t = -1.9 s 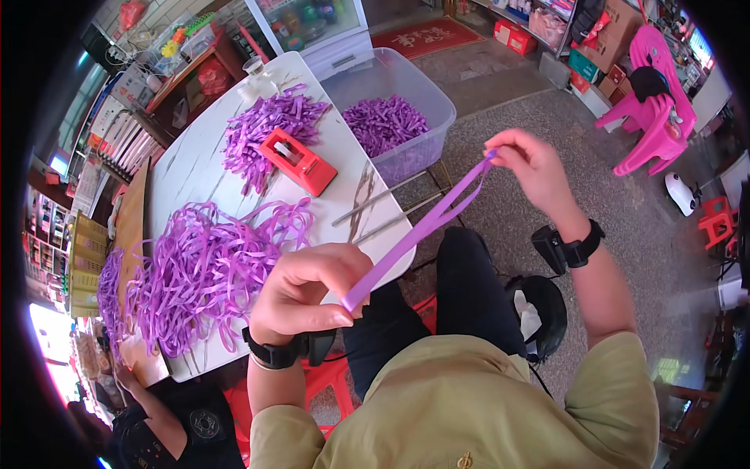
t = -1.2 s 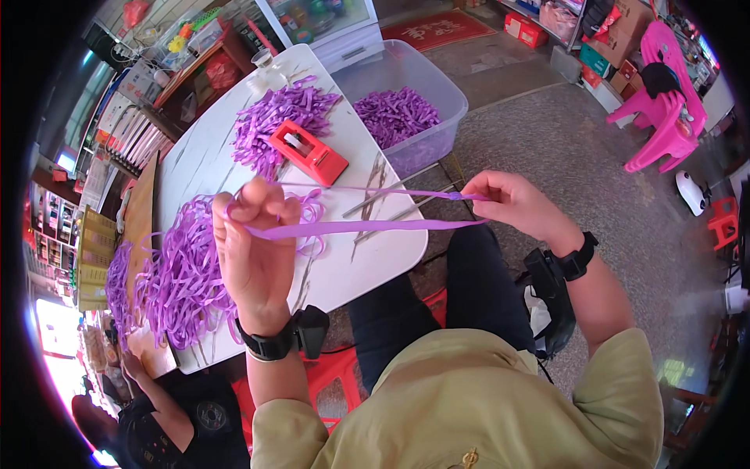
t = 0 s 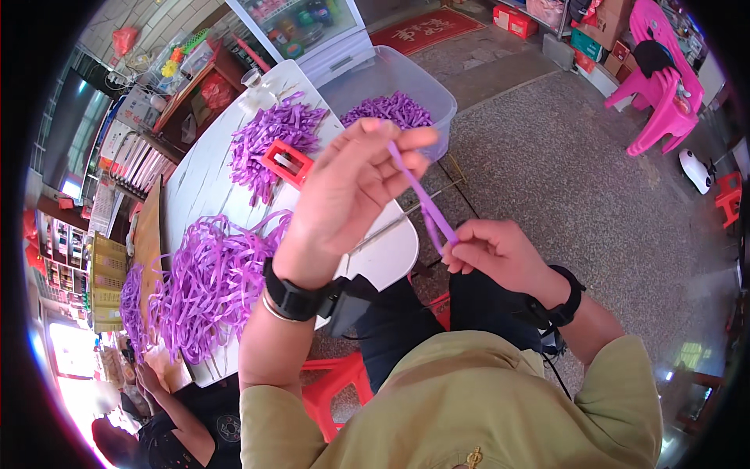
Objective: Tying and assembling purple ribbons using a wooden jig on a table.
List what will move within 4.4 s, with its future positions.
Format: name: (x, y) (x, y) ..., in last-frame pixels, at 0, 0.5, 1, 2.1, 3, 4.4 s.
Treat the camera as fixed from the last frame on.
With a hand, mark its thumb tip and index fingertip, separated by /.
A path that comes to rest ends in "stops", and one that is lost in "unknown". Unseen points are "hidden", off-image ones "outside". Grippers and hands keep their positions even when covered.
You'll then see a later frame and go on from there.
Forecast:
purple ribbon loop: (427, 204) (401, 194) (394, 243) (383, 260) (399, 256) (405, 254)
left hand: (374, 125)/(394, 132) (289, 153)/(319, 172) (326, 273)/(324, 285) (345, 271)/(345, 261) (367, 290)/(387, 267) (391, 258)/(398, 254)
right hand: (459, 249)/(449, 252) (479, 250)/(476, 244) (490, 222)/(485, 205) (464, 228)/(458, 195) (430, 228)/(401, 212) (419, 243)/(409, 231)

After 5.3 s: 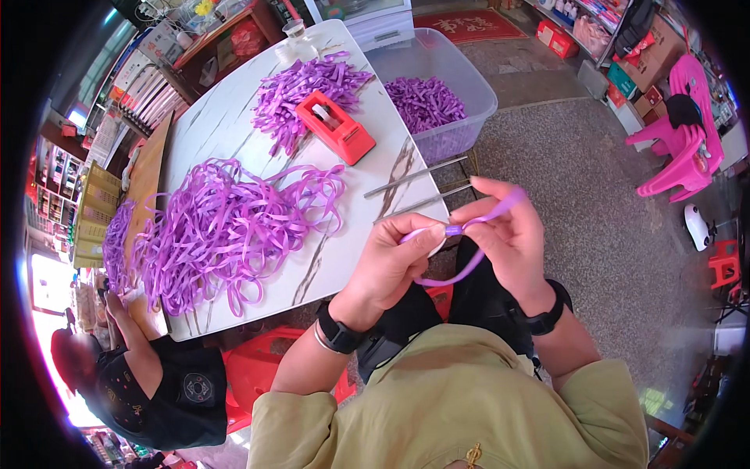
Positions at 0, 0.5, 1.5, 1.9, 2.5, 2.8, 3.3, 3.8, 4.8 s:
purple ribbon loop: (454, 232) (453, 243) (469, 242) (474, 265) (493, 290) (483, 284) (488, 211) (497, 182) (452, 182)
left hand: (431, 229)/(440, 237) (440, 242)/(444, 241) (462, 239)/(461, 247) (467, 254)/(466, 264) (484, 273)/(478, 287) (453, 288)/(412, 187) (309, 179)/(222, 73) (241, 61)/(185, 43) (446, 166)/(445, 160)
right hand: (473, 219)/(472, 205) (477, 239)/(464, 243) (483, 246)/(485, 244) (486, 261)/(495, 256) (516, 285)/(510, 294) (524, 270)/(521, 282) (517, 198)/(515, 211) (545, 158)/(540, 168) (458, 183)/(452, 187)

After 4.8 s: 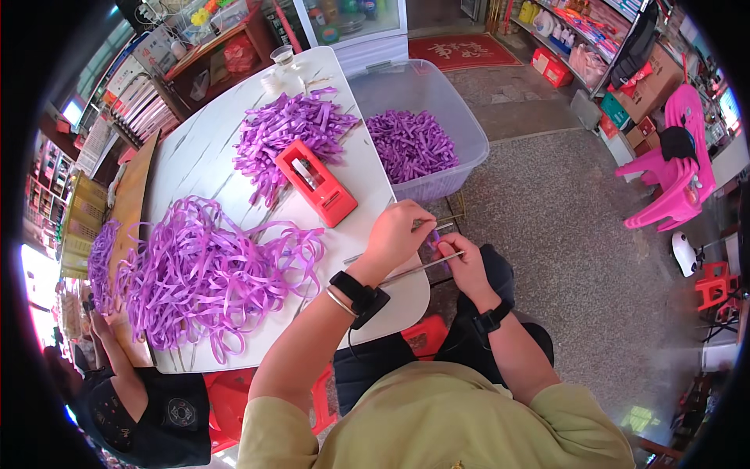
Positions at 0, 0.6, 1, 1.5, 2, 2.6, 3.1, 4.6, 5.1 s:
purple ribbon loop: (436, 243) (435, 243) (434, 258) (451, 290) (457, 306) (457, 310) (460, 313) (421, 187) (420, 206)
right hand: (442, 244)/(436, 246) (438, 249)/(436, 248) (442, 262)/(439, 260) (475, 353)/(470, 350) (476, 387)/(474, 386) (478, 393)/(475, 390) (483, 399)/(475, 398) (402, 110)/(391, 123) (400, 145)/(392, 156)

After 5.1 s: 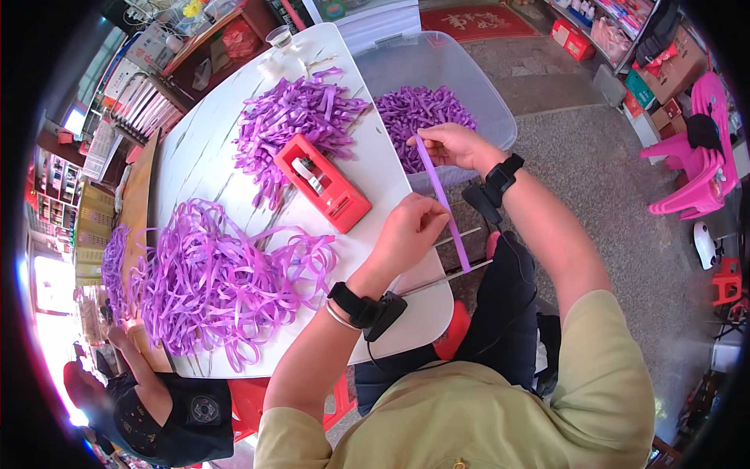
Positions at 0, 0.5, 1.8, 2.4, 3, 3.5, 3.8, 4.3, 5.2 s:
purple ribbon loop: (443, 202) (488, 200) (485, 318) (489, 323) (489, 323) (512, 317) (475, 206) (444, 195) (442, 202)
left hand: (444, 218)/(440, 218) (457, 234)/(450, 233) (450, 223)/(442, 218) (452, 223)/(445, 218) (454, 223)/(447, 218) (457, 224)/(449, 223) (456, 230)/(449, 227) (437, 213)/(431, 208) (445, 225)/(449, 217)
right hand: (418, 131)/(409, 143) (515, 89)/(488, 94) (510, 399)/(502, 398) (513, 399)/(505, 404) (512, 401)/(504, 405) (554, 408)/(544, 405) (501, 149)/(458, 157) (420, 117)/(407, 125) (419, 134)/(407, 140)

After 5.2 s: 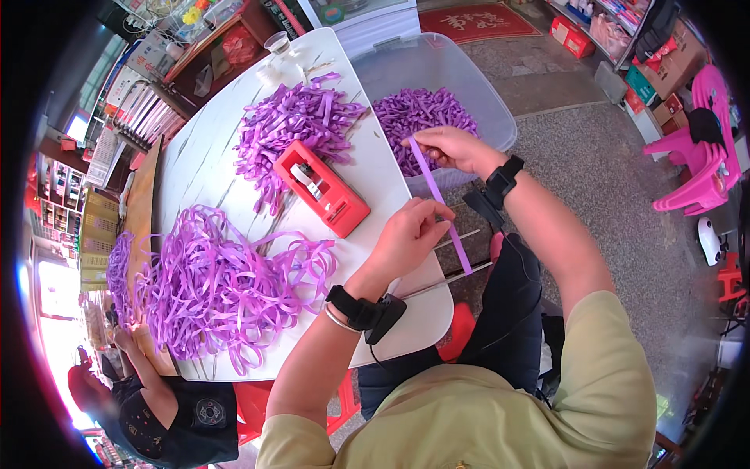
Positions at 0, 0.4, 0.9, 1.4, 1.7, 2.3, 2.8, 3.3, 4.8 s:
purple ribbon loop: (441, 205) (461, 255) (471, 279) (475, 289) (476, 285) (456, 229) (461, 246) stops
left hand: (444, 228)/(448, 220) (451, 237)/(451, 231) (453, 235)/(447, 229) (454, 231)/(448, 225) (453, 231)/(447, 227) (432, 204)/(426, 204) (449, 225)/(448, 220) (453, 234)/(448, 228) (446, 236)/(449, 228)
right hand: (416, 137)/(405, 144) (439, 209)/(440, 218) (490, 316)/(479, 322) (499, 344)/(487, 344) (506, 332)/(488, 333) (452, 186)/(444, 198) (457, 222)/(446, 220) (466, 265)/(457, 259) (463, 266)/(459, 265)

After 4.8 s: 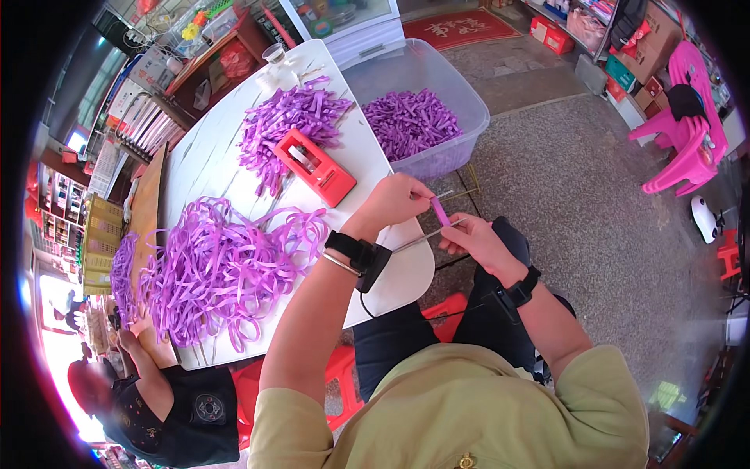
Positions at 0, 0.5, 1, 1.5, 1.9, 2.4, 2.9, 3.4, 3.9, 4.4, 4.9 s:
purple ribbon loop: (441, 212) (441, 211) (434, 198) (432, 196) (433, 199) (444, 212) (444, 211) (445, 208) (445, 207) (444, 204) (443, 216)
left hand: (426, 203)/(429, 197) (435, 197)/(428, 193) (428, 194)/(420, 197) (428, 196)/(419, 200) (425, 195)/(420, 198) (435, 196)/(430, 195) (434, 196)/(429, 193) (437, 194)/(431, 192) (422, 220)/(442, 241) (412, 217)/(454, 235) (431, 230)/(450, 240)
right hand: (444, 230)/(441, 231) (442, 206)/(428, 189) (435, 168)/(419, 165) (434, 161)/(416, 160) (438, 178)/(421, 171) (453, 225)/(445, 219) (452, 227)/(451, 224) (451, 227)/(448, 226) (453, 223)/(450, 226) (458, 216)/(458, 223) (463, 176)/(457, 182)

